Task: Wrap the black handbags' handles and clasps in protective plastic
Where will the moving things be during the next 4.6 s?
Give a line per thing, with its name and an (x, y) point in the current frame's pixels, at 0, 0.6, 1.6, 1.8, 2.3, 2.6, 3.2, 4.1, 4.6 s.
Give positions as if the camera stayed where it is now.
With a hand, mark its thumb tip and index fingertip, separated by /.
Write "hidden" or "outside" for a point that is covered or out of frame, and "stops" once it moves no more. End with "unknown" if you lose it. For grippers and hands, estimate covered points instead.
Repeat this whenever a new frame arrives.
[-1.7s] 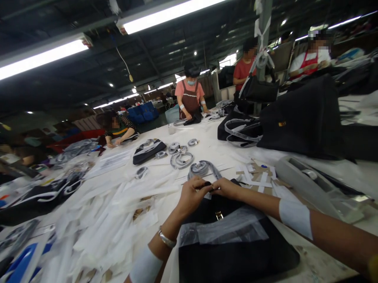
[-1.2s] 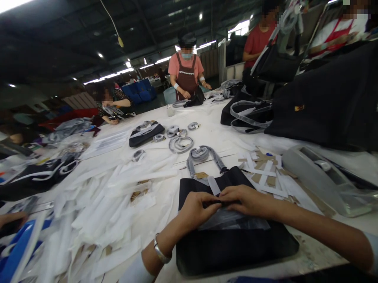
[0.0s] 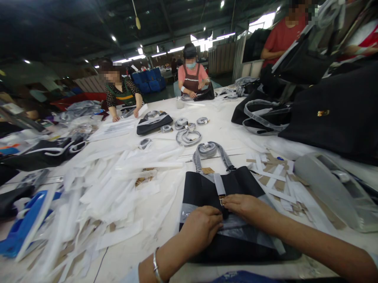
black handbag with strap and gold clasp: (232, 214) (231, 214) (228, 214) (228, 214) (228, 216) (231, 217) (228, 217) (229, 213) (226, 207)
translucent plastic band: (233, 225) (231, 224) (239, 219) (241, 219) (245, 220) (248, 226) (242, 217) (236, 214) (232, 209)
left hand: (222, 225)/(226, 222) (222, 225)/(226, 220) (215, 218)/(225, 209) (221, 225)/(227, 208) (212, 215)/(227, 205) (217, 217)/(231, 210) (214, 215)/(232, 208) (242, 221)/(252, 206) (229, 224)/(234, 205)
right hand: (230, 209)/(220, 209) (231, 205)/(222, 205) (268, 225)/(253, 205) (269, 213)/(255, 196) (268, 212)/(253, 200) (254, 226)/(242, 210) (262, 215)/(243, 198) (270, 208)/(258, 193) (253, 209)/(245, 193)

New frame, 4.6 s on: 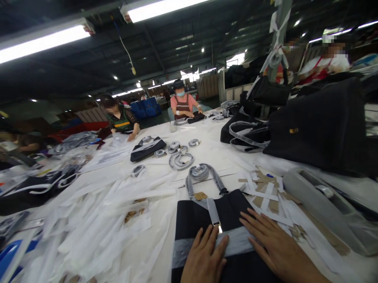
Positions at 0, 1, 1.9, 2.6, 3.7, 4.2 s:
black handbag with strap and gold clasp: (221, 240) (222, 235) (225, 225) (219, 224) (216, 218) (212, 206)
translucent plastic band: (221, 244) (227, 235) (231, 218) (217, 210) (217, 210) hidden
left hand: (227, 262)/(229, 237) (215, 221)/(219, 209) (227, 188)/(226, 191) (218, 200)/(219, 198) (214, 198)/(214, 198) (214, 198)/(213, 197)
right hand: (250, 239)/(238, 220) (251, 239)/(241, 217) (255, 198)/(249, 195) (217, 179)/(215, 179) (219, 198)/(218, 195) (216, 194)/(216, 195)

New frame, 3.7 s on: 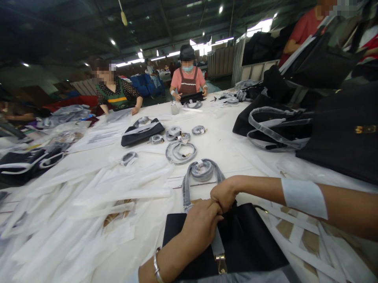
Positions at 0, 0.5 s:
black handbag with strap and gold clasp: (223, 252) (219, 229)

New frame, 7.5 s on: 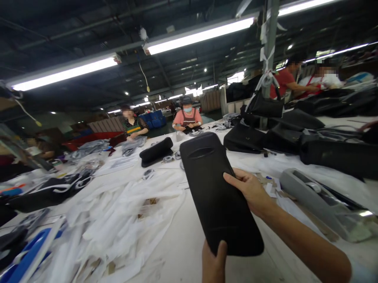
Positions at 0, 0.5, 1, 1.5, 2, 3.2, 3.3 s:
black handbag with gold emblem: (219, 193) (223, 224) (228, 231) (227, 236) (213, 221) (210, 212) (209, 211)
left hand: (223, 238)/(219, 230) (192, 264)/(185, 234) (193, 261)/(190, 245) (188, 242)/(186, 245) (173, 227)/(186, 227) (181, 221)/(180, 204) (177, 221)/(178, 209)
right hand: (224, 175)/(217, 172) (230, 237)/(217, 225) (268, 236)/(256, 219) (259, 216)/(258, 212) (217, 201)/(208, 197) (194, 235)/(179, 227) (194, 237)/(179, 233)

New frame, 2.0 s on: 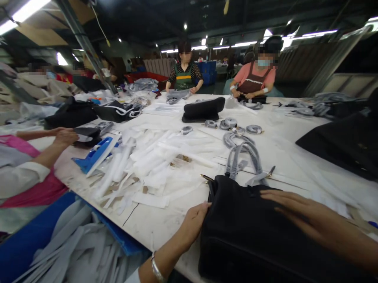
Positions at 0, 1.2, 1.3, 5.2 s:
black handbag with gold emblem: (266, 232) (255, 211) (254, 210) (264, 227)
left hand: (208, 201)/(220, 208) (211, 193)/(214, 177) (208, 192)/(211, 180) (268, 267)/(266, 243)
right hand: (280, 212)/(266, 198) (220, 214)/(208, 198) (220, 216)/(207, 203) outside

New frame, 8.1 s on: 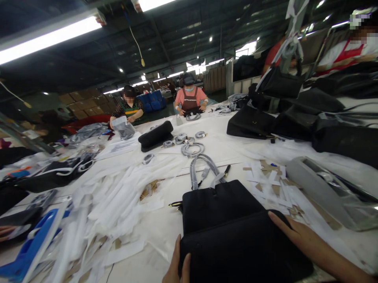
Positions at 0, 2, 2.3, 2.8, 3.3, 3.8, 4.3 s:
black handbag with gold emblem: (233, 236) (230, 217) (236, 215) (239, 217) (239, 218) (240, 214) (235, 213)
long translucent plastic strip: hidden hidden (228, 243) (227, 245) (178, 216) (108, 266) (142, 268)
right hand: (275, 230)/(265, 216) (190, 201)/(186, 214) (193, 203)/(189, 210) (203, 187)/(191, 198) (200, 189)/(190, 201) (200, 192)/(190, 200) (199, 195)/(190, 201)

